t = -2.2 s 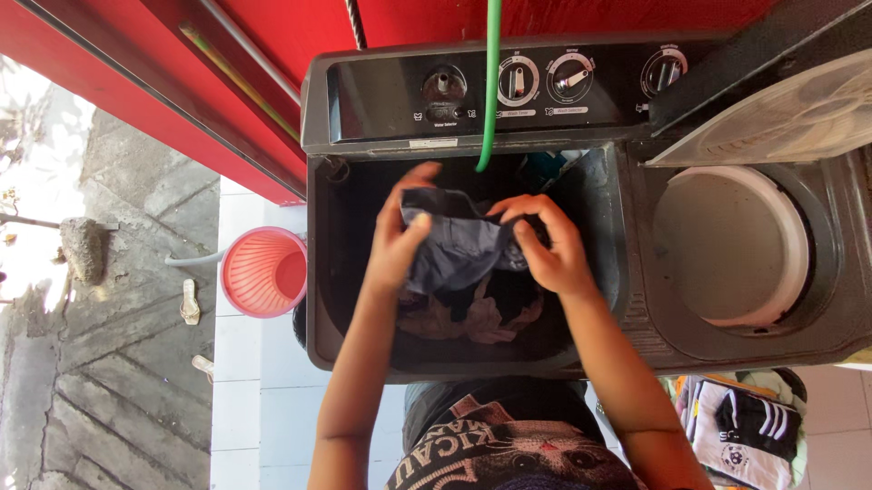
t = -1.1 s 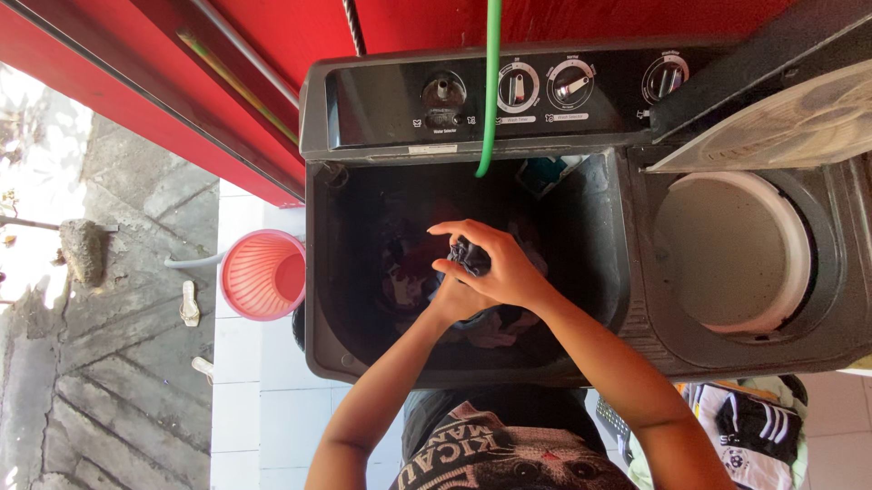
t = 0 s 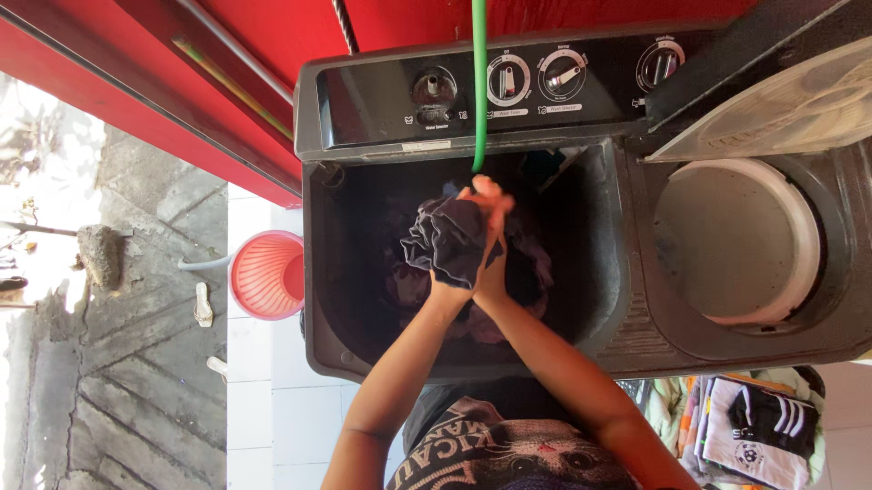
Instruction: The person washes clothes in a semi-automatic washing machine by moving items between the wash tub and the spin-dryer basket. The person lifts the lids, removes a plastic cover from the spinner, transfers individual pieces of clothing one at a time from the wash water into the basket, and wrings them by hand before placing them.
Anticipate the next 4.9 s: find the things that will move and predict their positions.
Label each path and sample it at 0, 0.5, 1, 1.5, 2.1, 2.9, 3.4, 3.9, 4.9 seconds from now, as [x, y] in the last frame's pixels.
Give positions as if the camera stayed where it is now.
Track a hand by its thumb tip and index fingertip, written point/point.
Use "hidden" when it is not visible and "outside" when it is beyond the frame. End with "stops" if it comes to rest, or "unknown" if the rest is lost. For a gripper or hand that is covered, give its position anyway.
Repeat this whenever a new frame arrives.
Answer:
navy blue garment: [450, 241] [453, 225] [413, 189] [390, 245] [392, 231] [444, 213] [453, 221] [435, 215] [440, 214]
left hand: [483, 230]/[485, 208] [491, 252]/[493, 228] [489, 312]/[493, 267] [475, 246]/[469, 228] [448, 215]/[445, 240] [512, 290]/[510, 274] [497, 264]/[497, 261] [474, 204]/[487, 231] [475, 195]/[459, 235]
right hand: [437, 251]/[472, 210] [445, 270]/[440, 247] [418, 233]/[423, 227] [435, 257]/[423, 199] [436, 257]/[439, 216] [433, 214]/[442, 228] [448, 239]/[469, 185] [458, 262]/[480, 216] [452, 297]/[453, 266]

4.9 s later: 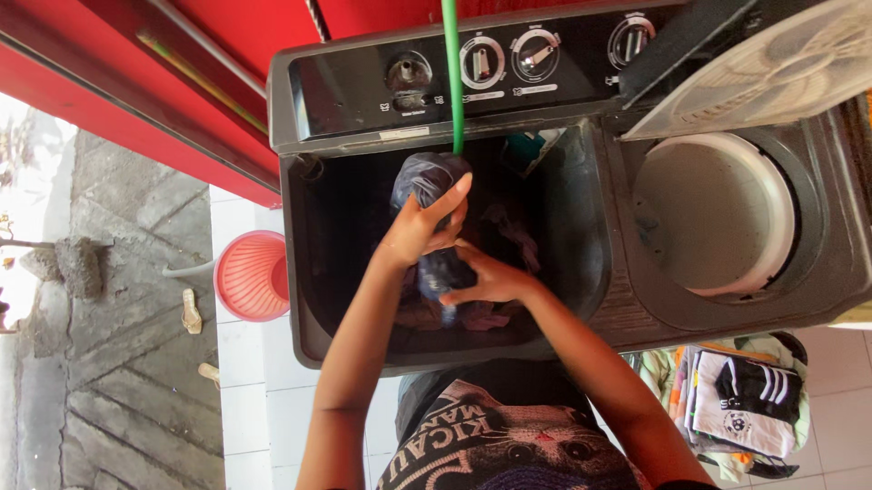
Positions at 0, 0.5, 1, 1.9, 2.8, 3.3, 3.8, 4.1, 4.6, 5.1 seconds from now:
navy blue garment: [432, 204] [464, 202] [758, 132] [614, 235] [614, 235] [614, 235] [631, 234] [719, 217] [730, 186] [642, 221]
left hand: [459, 177]/[446, 219] [507, 244]/[481, 244] [787, 83]/[769, 93] [677, 165]/[635, 154] [643, 201]/[649, 183] [652, 187]/[652, 169] [666, 200]/[655, 165] [703, 210]/[685, 177] [673, 156]/[654, 146] [631, 186]/[625, 166]
right hand: [447, 285]/[446, 255] [487, 214]/[502, 172] outside [720, 213]/[740, 187] [652, 195]/[642, 185] [595, 218]/[579, 206] [639, 221]/[635, 193] [777, 202]/[777, 170] [800, 184]/[824, 148] [712, 192]/[717, 176]

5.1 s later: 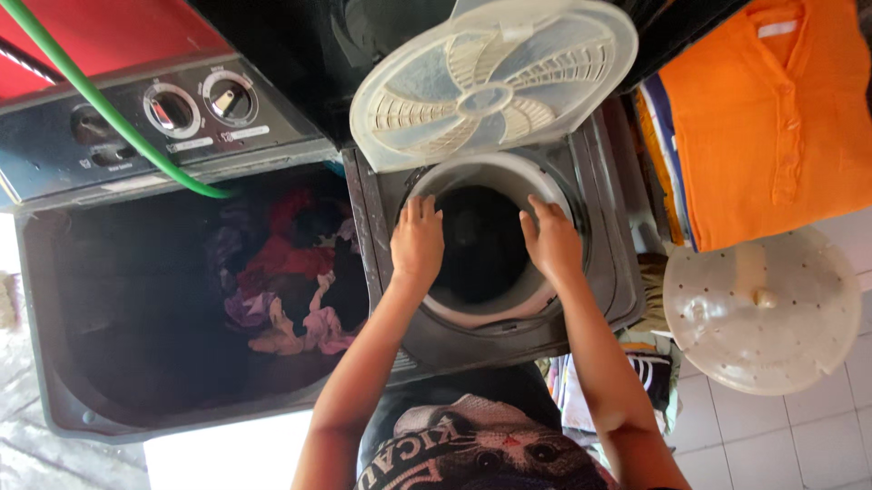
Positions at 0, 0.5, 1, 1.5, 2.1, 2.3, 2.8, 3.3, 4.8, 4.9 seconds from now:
red garment: [283, 261] [283, 261] [283, 261] [283, 261] [235, 275] [143, 275] [156, 340] [218, 354] [184, 264] [197, 269]
left hand: [439, 216]/[429, 195] [397, 248]/[394, 229] [202, 302]/[194, 284] [224, 296]/[209, 270] [203, 275]/[194, 255] [149, 281]/[135, 251] [187, 384]/[180, 279] [262, 322]/[251, 292] [184, 273]/[187, 259] [179, 277]/[171, 249]
right hand: [523, 214]/[531, 194] [499, 228]/[492, 215] [282, 260]/[274, 251] [290, 274]/[288, 261] [241, 294]/[264, 279] [183, 323]/[196, 309] [121, 313]/[123, 298] [148, 295]/[131, 282] [213, 317]/[232, 270] [229, 313]/[257, 260]

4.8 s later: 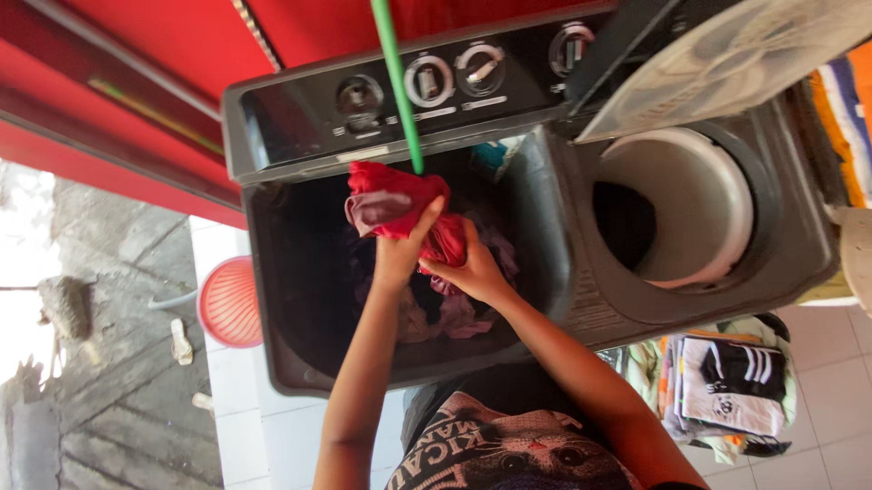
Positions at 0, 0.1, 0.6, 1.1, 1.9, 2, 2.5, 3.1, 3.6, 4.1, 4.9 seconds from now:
red garment: [406, 214] [430, 214] [669, 206] [671, 188] [607, 218] stops
charcoal black garment: [455, 270] [455, 270] [455, 270] [455, 270] [455, 270] [455, 270] [455, 270] [452, 235] [468, 216] [517, 207] [370, 292]
left hand: [435, 212]/[427, 204] [444, 211]/[427, 191] [642, 195]/[601, 154] [684, 160]/[652, 128] [442, 229]/[440, 219] [409, 247]/[407, 237] [368, 268]/[353, 247] [395, 279]/[376, 243] [466, 293]/[417, 209] [442, 260]/[437, 225] [366, 338]/[362, 235]
right hand: [427, 264]/[444, 222] [457, 255]/[479, 209] [713, 202]/[724, 202] [713, 184]/[707, 185] [540, 224]/[524, 215] [483, 234]/[471, 226] [405, 289]/[397, 261] [463, 235]/[478, 239] [531, 186]/[525, 191] [638, 139]/[617, 139] [387, 314]/[387, 254]

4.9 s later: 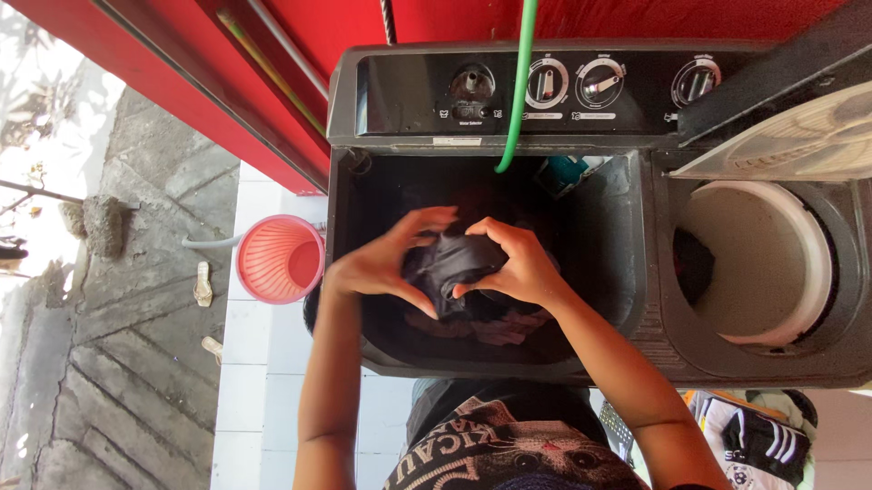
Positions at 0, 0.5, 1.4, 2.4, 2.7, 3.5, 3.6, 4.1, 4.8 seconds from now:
charcoal black garment: [461, 268] [498, 274] [464, 235] [477, 217] [426, 220] [415, 212] [410, 217] [393, 219] [658, 225]
left hand: [432, 312]/[450, 211] [519, 279]/[518, 236] [501, 224]/[491, 211] [521, 299]/[519, 246] [502, 254]/[496, 246] [483, 220]/[485, 205] [479, 212]/[473, 199] [453, 217]/[453, 220] [730, 284]/[732, 279]
right hand: [454, 293]/[468, 236] [468, 231]/[487, 226] [463, 266]/[505, 209] [471, 240]/[479, 207] [450, 224]/[467, 208] [523, 218]/[487, 214] [518, 222]/[488, 209] [464, 238]/[468, 254] [720, 296]/[721, 286]

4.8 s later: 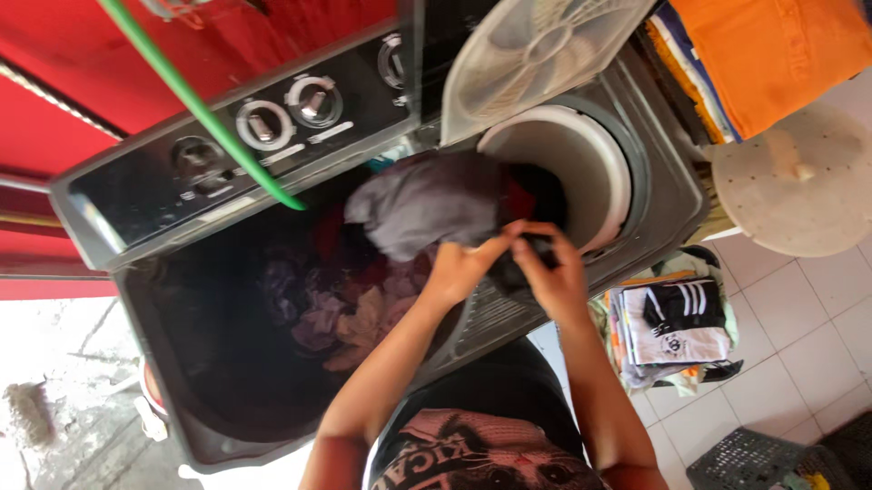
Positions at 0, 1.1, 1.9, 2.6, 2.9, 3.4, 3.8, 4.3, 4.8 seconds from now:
charcoal black garment: [439, 207] [526, 207] [505, 196] [505, 196] [505, 196] [505, 196] [505, 196] hidden hidden
pale lavender garment: [406, 276] [406, 276] [406, 276] [406, 276] [406, 276] [366, 261] [303, 269] [299, 261] [175, 313]
left hand: [506, 234]/[513, 225] [487, 183]/[487, 181] [449, 205]/[451, 193] [297, 284]/[297, 274] [346, 297]/[328, 270] [342, 295]/[333, 266] [349, 315]/[337, 262] [324, 282]/[327, 264] [180, 282]/[187, 266]
right hand: [515, 243]/[516, 232] [554, 183]/[554, 183] [570, 168]/[555, 152] [359, 245]/[354, 239] [382, 269]/[389, 263] [382, 285]/[396, 282] [372, 247]/[388, 261] [424, 142]/[420, 116] [398, 166]/[394, 165]

